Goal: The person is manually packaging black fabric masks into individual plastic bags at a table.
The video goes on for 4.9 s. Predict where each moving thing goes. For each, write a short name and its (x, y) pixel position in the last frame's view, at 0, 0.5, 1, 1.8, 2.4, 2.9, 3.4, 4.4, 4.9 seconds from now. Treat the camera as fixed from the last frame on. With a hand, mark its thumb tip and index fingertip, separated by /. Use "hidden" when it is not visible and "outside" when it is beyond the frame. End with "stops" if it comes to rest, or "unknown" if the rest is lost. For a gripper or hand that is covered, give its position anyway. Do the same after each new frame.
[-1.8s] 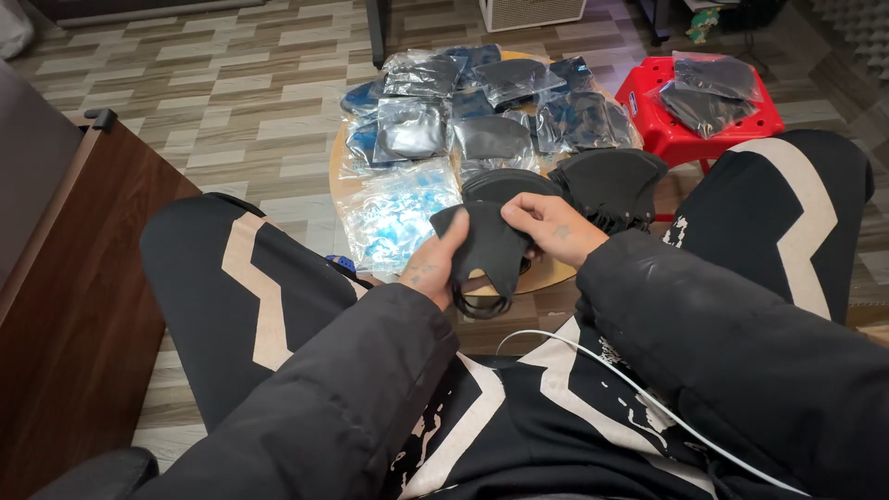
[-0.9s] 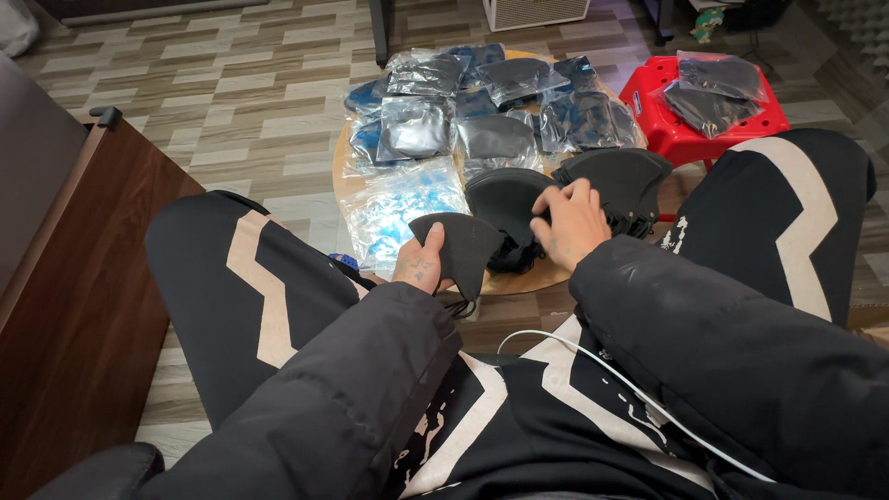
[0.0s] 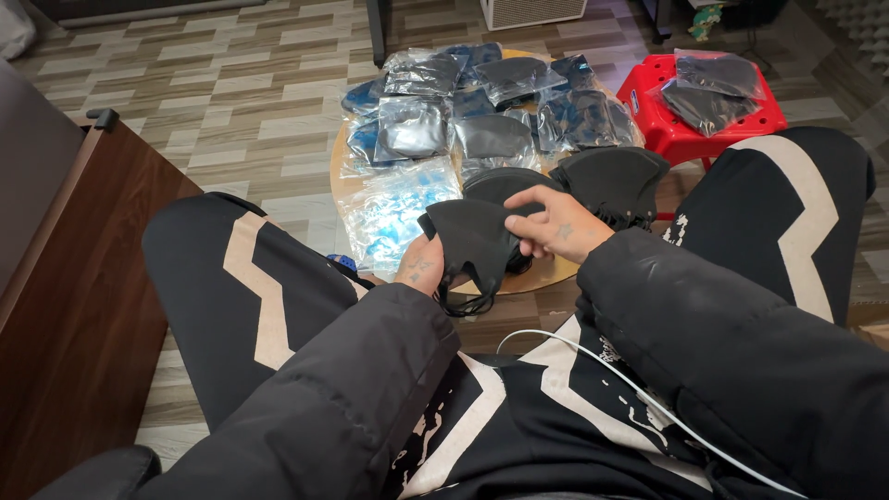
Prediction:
stack of black fabric masks: (458, 247) (477, 249) (486, 242) (462, 248) (460, 246) (441, 230) (471, 250) (483, 241) (458, 243)
black fabric mask: (507, 187) (507, 187) (507, 187) (507, 187) (506, 203) (485, 237) (476, 240) (483, 240) hidden
left hand: (457, 211)/(462, 232) (462, 208)/(449, 228) (431, 194)/(451, 188) (451, 223)/(436, 233) (447, 227)/(434, 237) (440, 211)/(429, 223) (433, 186)/(455, 218) (444, 195)/(465, 198) (442, 225)/(430, 233)
right hand: (511, 224)/(511, 208) (506, 223)/(509, 245) (502, 211)/(499, 231) (517, 234)/(520, 225) (547, 202)/(550, 185) (520, 215)/(512, 206) (514, 224)/(509, 228) (505, 203)/(499, 220) (518, 233)/(522, 226)

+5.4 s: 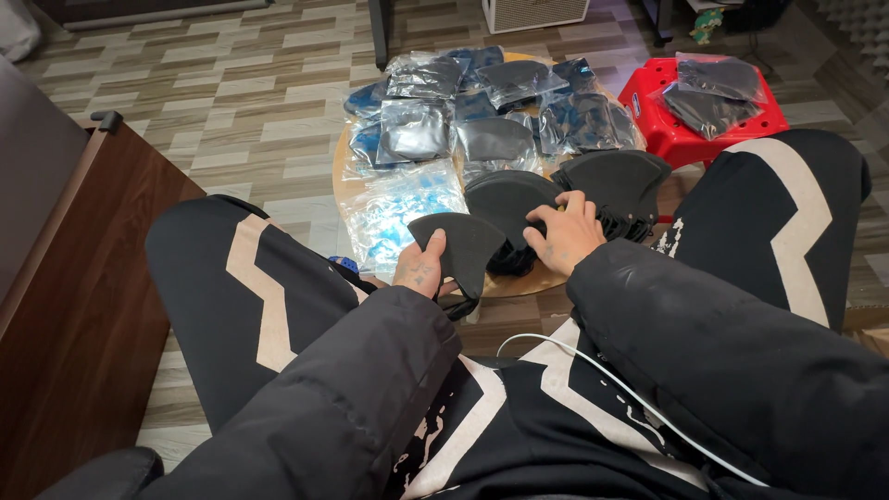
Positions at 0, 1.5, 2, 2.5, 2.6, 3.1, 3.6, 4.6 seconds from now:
stack of black fabric masks: (461, 247) (467, 251) (483, 251) (486, 246) (485, 246) (485, 248) (467, 249) (466, 249)
black fabric mask: (510, 200) (480, 240) (484, 248) hidden hidden hidden hidden hidden
left hand: (447, 229)/(433, 238) (472, 210)/(463, 220) (461, 213)/(458, 228) (431, 200)/(455, 194) (427, 198)/(455, 194) (482, 211)/(479, 230) (461, 228)/(445, 243) (459, 226)/(441, 239)
right hand: (530, 230)/(535, 222) (520, 222)/(517, 219) (506, 215)/(505, 229) (507, 213)/(499, 232) (506, 212)/(498, 230) (506, 208)/(500, 227) (522, 237)/(522, 227) (563, 193)/(561, 181)

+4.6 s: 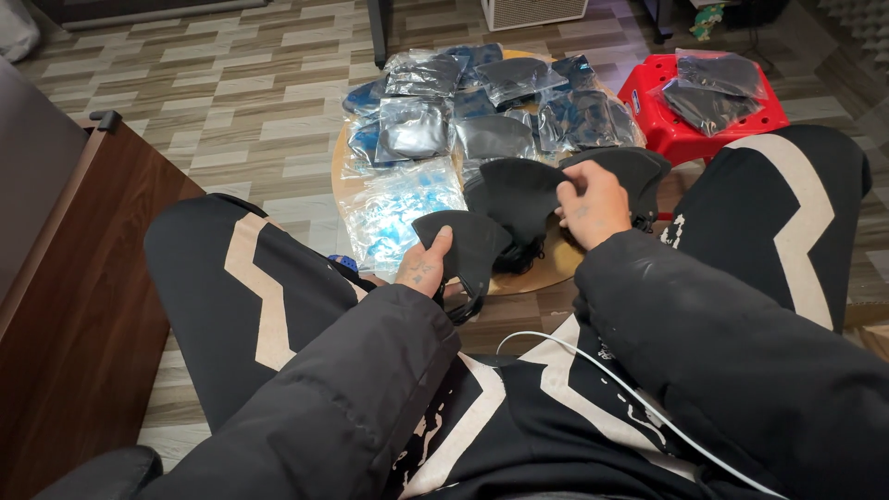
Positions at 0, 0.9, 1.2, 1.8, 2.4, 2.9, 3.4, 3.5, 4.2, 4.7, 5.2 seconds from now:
stack of black fabric masks: (465, 247) (473, 248) (480, 250) (486, 242) (462, 242) (460, 243) (446, 235) (435, 231) (461, 243) (472, 238) (483, 237)
black fabric mask: (521, 197) (479, 240) (481, 246) hidden hidden hidden hidden hidden hidden hidden hidden
black fabric mask: hidden (510, 188) (510, 188) (510, 188) (510, 188) (507, 201) (525, 192) (526, 190) (475, 233) (476, 235) hidden
left hand: (458, 224)/(441, 237) (436, 187)/(458, 219) (478, 208)/(464, 230) (435, 196)/(456, 190) (444, 227)/(430, 237) (440, 230)/(424, 239) (429, 220)/(417, 229) (418, 218)/(406, 231) (464, 206)/(465, 216) (458, 208)/(457, 219) (426, 192)/(452, 184)
right hand: (563, 191)/(561, 179) (510, 223)/(508, 233) (511, 212)/(504, 227) (506, 209)/(498, 225) (521, 231)/(522, 227) (537, 218)/(547, 215) (574, 170)/(568, 167) (578, 168)/(570, 164) (514, 211)/(517, 207) (513, 209)/(514, 220) (501, 207)/(496, 228)

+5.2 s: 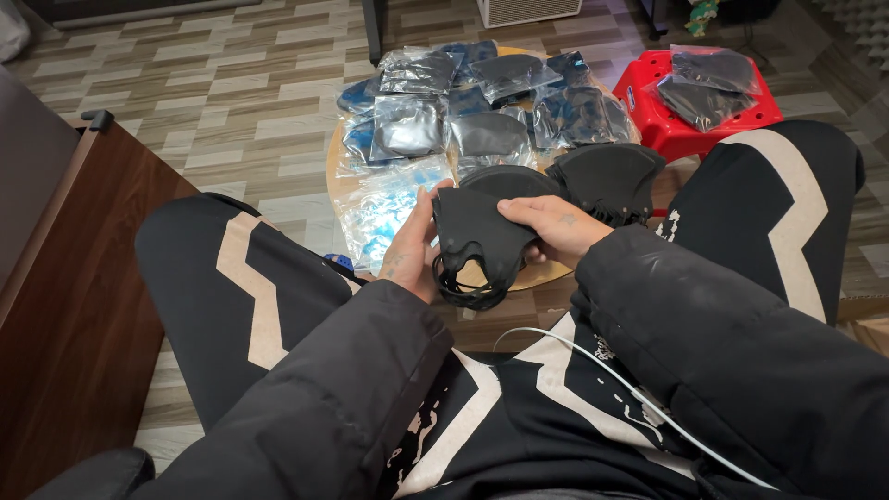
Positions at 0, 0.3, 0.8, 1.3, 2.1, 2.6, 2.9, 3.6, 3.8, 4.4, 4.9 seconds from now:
stack of black fabric masks: (479, 236) (481, 240) (468, 245) (454, 241) (451, 241) (440, 233) (458, 246) (479, 246) (482, 236) (481, 244) (458, 240)
black fabric mask: (510, 182) (510, 182) (510, 182) (510, 182) (509, 200) (508, 217) (472, 236) (480, 242) hidden hidden hidden
left hand: (421, 191)/(448, 182) (427, 193)/(452, 189) (451, 216)/(443, 229) (436, 220)/(421, 229) (419, 229)/(405, 235) (418, 218)/(408, 225) (456, 209)/(445, 213) (450, 211)/(454, 225) (420, 188)/(446, 184) (474, 213)/(472, 227) (438, 227)/(423, 235)
right hand: (498, 205)/(493, 226) (495, 207)/(491, 229) (506, 203)/(505, 216) (519, 231)/(522, 223) (555, 198)/(560, 188) (544, 191)/(537, 181) (511, 215)/(517, 208) (502, 213)/(501, 230) (507, 203)/(503, 224) (495, 203)/(492, 217) (518, 227)/(519, 223)

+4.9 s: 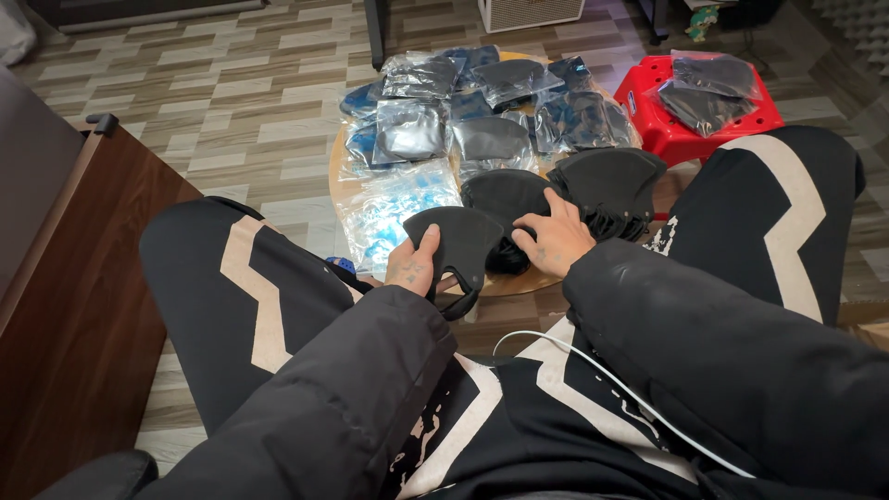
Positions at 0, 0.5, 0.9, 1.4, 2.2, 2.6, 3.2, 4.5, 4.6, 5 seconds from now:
stack of black fabric masks: (458, 243) (456, 244) (435, 235) (464, 253) (479, 241) (479, 239) (465, 247) (452, 243) (450, 243) (439, 236)
black fabric mask: (504, 196) (503, 204) (521, 206) (476, 244) (478, 237) hidden hidden hidden hidden hidden
black fabric mask: hidden hidden hidden (510, 191) (510, 191) (510, 191) (510, 191) (510, 203) (515, 202) (515, 224)
left hand: (439, 230)/(424, 238) (437, 228)/(423, 234) (416, 220)/(402, 229) (467, 217)/(454, 224) (419, 198)/(443, 187) (417, 194)/(445, 198) (459, 229)/(441, 234) (433, 228)/(415, 233) (431, 227)/(414, 232) (419, 221)/(405, 227)
right hand: (518, 231)/(519, 226) (534, 207)/(540, 199) (563, 183)/(560, 174) (508, 227)/(511, 220) (502, 207)/(496, 225) (494, 206)/(495, 225) (514, 219)/(517, 225) (548, 192)/(553, 181) (552, 181)/(555, 175) (542, 202)/(535, 192)

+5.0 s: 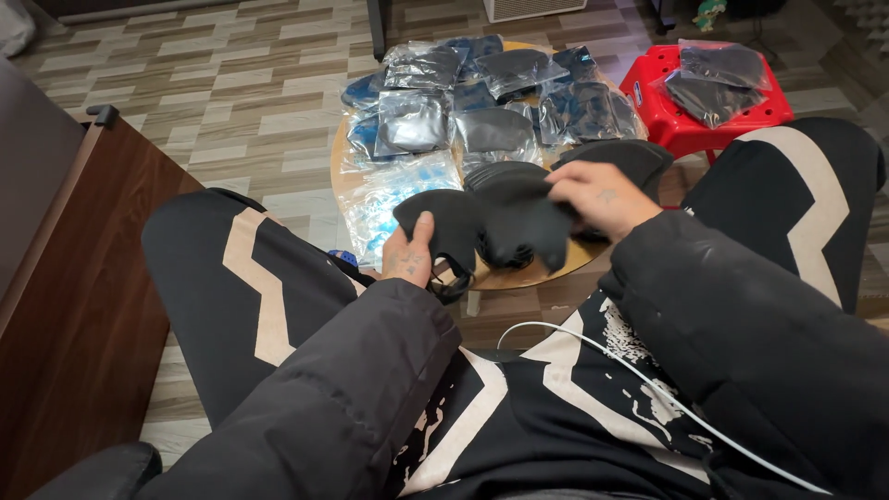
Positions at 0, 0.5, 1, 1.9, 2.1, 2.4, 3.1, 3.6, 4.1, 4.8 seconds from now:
stack of black fabric masks: (444, 229) (473, 246) (488, 242) (485, 246) (465, 241) (460, 236) (456, 239) (447, 233) (471, 248) (487, 236)
black fabric mask: (524, 217) (485, 237) (490, 238) hidden hidden hidden hidden hidden hidden hidden
black fabric mask: hidden (514, 184) (514, 184) (514, 184) (514, 184) (514, 184) (516, 200) (530, 212) (486, 241) (489, 233)
left hand: (424, 213)/(409, 220) (455, 198)/(454, 218) (461, 207)/(460, 220) (477, 217)/(474, 228) (439, 223)/(425, 230) (434, 217)/(411, 225) (438, 222)/(411, 226) (431, 213)/(404, 220) (474, 215)/(454, 215) (428, 189)/(453, 182)
right hand: (549, 195)/(542, 185) (519, 221)/(521, 223) (508, 206)/(506, 216) (494, 202)/(495, 221) (511, 195)/(513, 213) (519, 223)/(523, 219) (547, 201)/(547, 186) (555, 182)/(552, 175) (512, 223)/(521, 222) (507, 204)/(502, 227)

